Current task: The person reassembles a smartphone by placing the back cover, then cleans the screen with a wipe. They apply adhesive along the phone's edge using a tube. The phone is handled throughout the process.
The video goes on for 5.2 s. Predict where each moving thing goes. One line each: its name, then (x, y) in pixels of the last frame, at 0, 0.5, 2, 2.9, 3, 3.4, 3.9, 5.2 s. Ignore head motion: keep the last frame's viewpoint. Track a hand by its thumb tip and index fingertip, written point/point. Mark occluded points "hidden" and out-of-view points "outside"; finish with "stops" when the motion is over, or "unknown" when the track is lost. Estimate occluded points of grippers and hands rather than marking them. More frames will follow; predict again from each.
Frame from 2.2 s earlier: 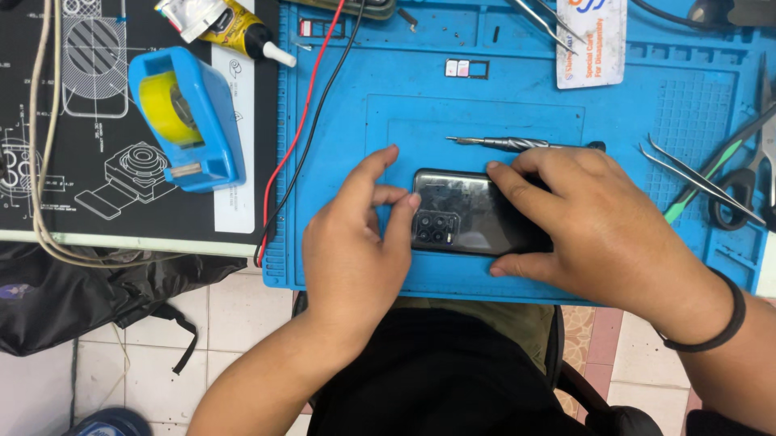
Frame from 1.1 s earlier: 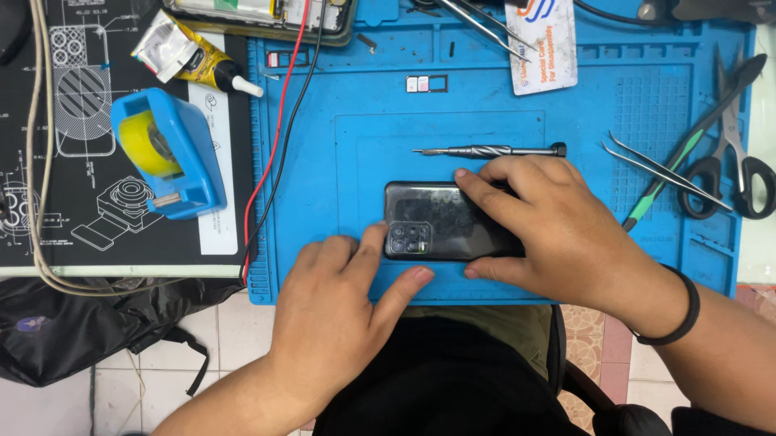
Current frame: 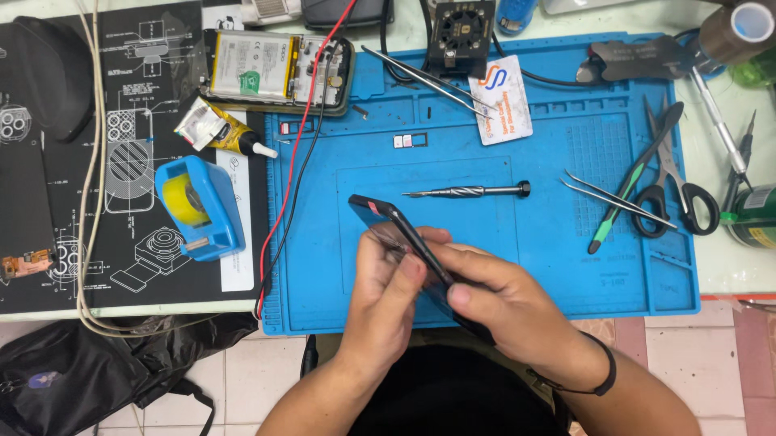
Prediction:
black smartphone: (421, 262) (438, 262) (456, 256) (433, 238) (415, 233) (363, 228) (361, 239) (369, 248)
clear Meetoo screen film: hidden (437, 260) (455, 254) (433, 240) (420, 262) (524, 309) (573, 138) (565, 134)
left hand: (412, 261)/(414, 232) (425, 255)/(425, 239) (387, 251)/(447, 241) (371, 234)/(460, 226) (359, 233)/(445, 222) (309, 233)/(403, 209) (328, 246)/(400, 212) (331, 251)/(409, 214)
right hand: (453, 292)/(424, 249) (492, 261)/(432, 249) (474, 288)/(458, 257) (459, 202)/(464, 185) (472, 256)/(470, 238) (603, 359)/(603, 327) (593, 241)/(616, 213) (436, 331)/(457, 313)

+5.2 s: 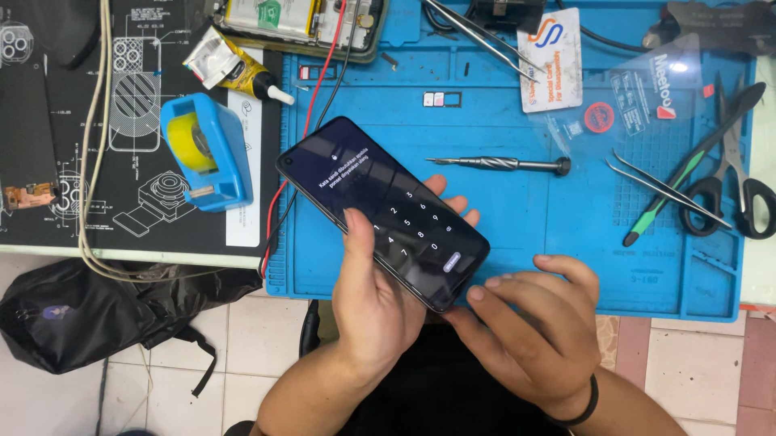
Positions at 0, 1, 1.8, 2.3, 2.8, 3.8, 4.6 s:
black smartphone: (384, 214) (397, 202) (415, 214) (460, 233) (468, 233) stops
left hand: (344, 213)/(431, 182) (367, 223)/(424, 181) (389, 220)/(407, 189) (382, 248)/(394, 217) (309, 264)/(317, 264) (393, 249)/(367, 244) (348, 249)/(332, 250)
right hand: (446, 309)/(474, 293) (484, 296)/(474, 263) (497, 293)/(489, 263) (571, 256)/(551, 227) (539, 217)/(536, 195) outside (714, 115)/(744, 86)

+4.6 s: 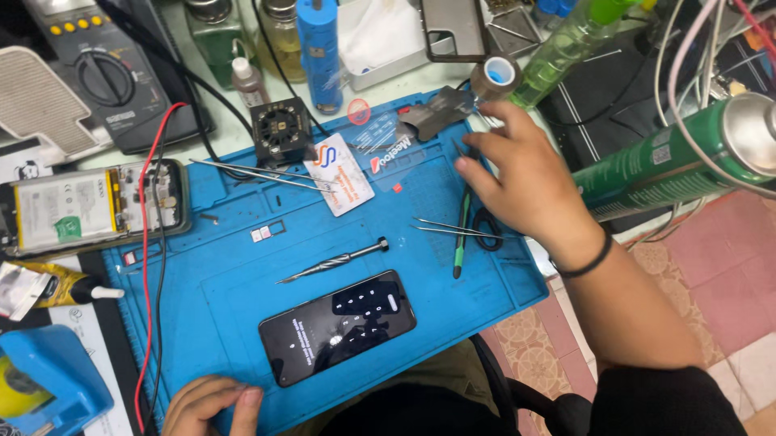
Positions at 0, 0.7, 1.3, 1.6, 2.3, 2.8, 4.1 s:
white cleaning wipe: (378, 30) (378, 30) outside (404, 156) (357, 392) (363, 374) (400, 290)
translucent dark-edged phone case: (452, 22) (458, 6) (467, 13) stops
left hand: (254, 382)/(236, 393) (264, 380)/(245, 390) (276, 378)/(259, 391) (268, 404)/(227, 386) (315, 390)/(313, 373) (334, 383)/(334, 368) (318, 374)/(301, 355)
right hand: (462, 169)/(468, 146) (456, 54)/(476, 48) outside (457, 158)/(467, 140) (389, 383)/(377, 390) (407, 423)/(361, 338) (398, 297)/(375, 281)

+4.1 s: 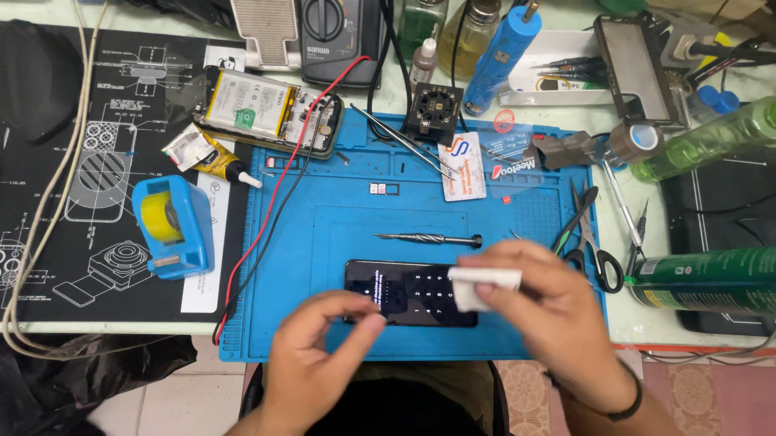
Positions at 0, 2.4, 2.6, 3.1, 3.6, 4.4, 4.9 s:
black smartphone: (411, 293) (411, 293) (411, 293) (402, 298) (396, 299) stops
white cleaning wipe: (480, 286) (449, 77) (539, 243) (515, 337) (472, 316) (476, 296) (469, 275)
left hand: (375, 326)/(368, 303) (355, 305)/(339, 285) (437, 406)/(441, 345) (436, 387)/(455, 314) (434, 399)/(457, 317) (441, 399)/(458, 317) (443, 400)/(459, 317)
right hand: (478, 291)/(463, 268) (481, 138)/(471, 116) (539, 260)/(538, 231) (510, 347)/(518, 324) (466, 334)/(476, 310) (475, 302)/(476, 287) (474, 302)/(476, 282)

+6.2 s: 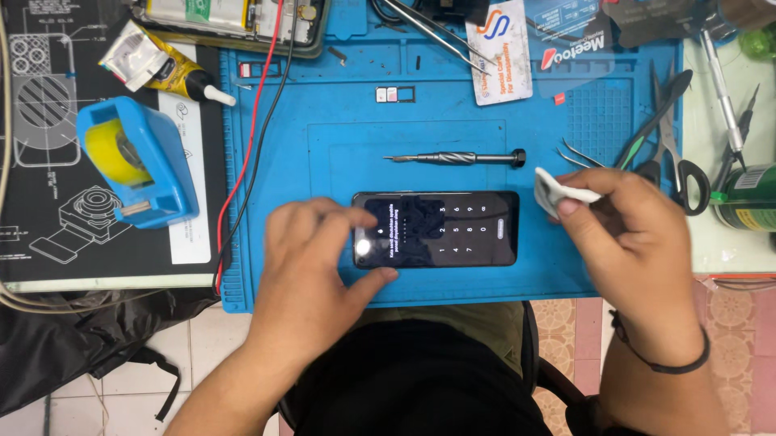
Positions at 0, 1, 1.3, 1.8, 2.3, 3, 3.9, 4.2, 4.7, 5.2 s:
black smartphone: (435, 229) (450, 259) (450, 260) (446, 246) (436, 227) (426, 230) (424, 234) (426, 226) (430, 228) (437, 229)
white cleaning wipe: (560, 194) (594, 279) (594, 277) (576, 244) (534, 185) (379, 199) (363, 198) (470, 197) (474, 199) (540, 250)
left hand: (391, 277)/(362, 208) (396, 285)/(369, 252) (398, 285)/(379, 254) (395, 263)/(370, 224) (408, 257)/(375, 204) (408, 274)/(365, 226) (408, 272)/(365, 230) (410, 273)/(371, 230) (409, 273)/(368, 233) (382, 251)/(357, 208)
right hand: (557, 206)/(559, 187) (589, 278)/(604, 269) (589, 277)/(608, 266) (572, 248)/(585, 231) (536, 201)/(536, 183) (414, 217)/(393, 200) (410, 215)/(391, 203) (483, 213)/(452, 195) (496, 217)/(466, 202) (544, 262)/(525, 241)

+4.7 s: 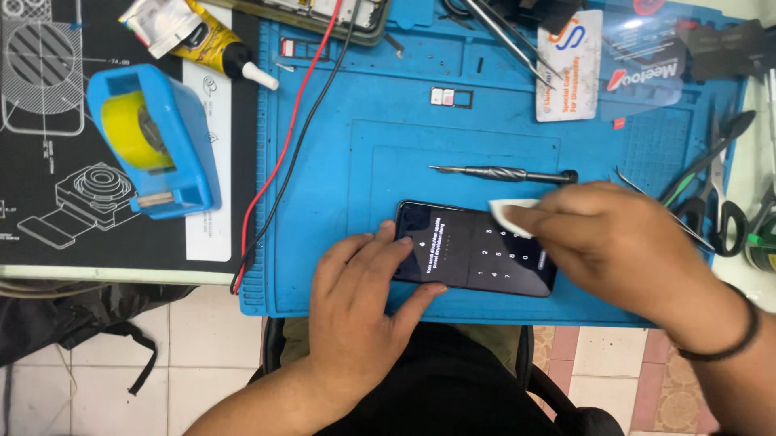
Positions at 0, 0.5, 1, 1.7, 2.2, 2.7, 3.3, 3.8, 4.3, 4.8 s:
black smartphone: (475, 248) (479, 248) (475, 240) (478, 239) (478, 238) (480, 236) (482, 235) (484, 245) (478, 237) (379, 276)
white cleaning wipe: (512, 216) (576, 277) (537, 285) (440, 268) (452, 269) (465, 270) (538, 282) (520, 302) (646, 303) (536, 326)
left hand: (437, 286)/(401, 243) (416, 263)/(394, 216) (433, 228)/(418, 194) (435, 226)/(416, 191) (436, 223)/(417, 191) (438, 223)/(419, 194) (440, 222)/(419, 193) (448, 229)/(450, 185) (489, 280)/(476, 224) (393, 300)/(389, 238)
right hand: (532, 237)/(504, 219) (576, 289)/(563, 267) (543, 308)/(522, 288) (453, 304)/(436, 279) (467, 303)/(452, 279) (473, 303)/(457, 279) (517, 300)/(501, 279) (537, 313)/(530, 297) (650, 318)/(666, 297) (533, 334)/(553, 322)

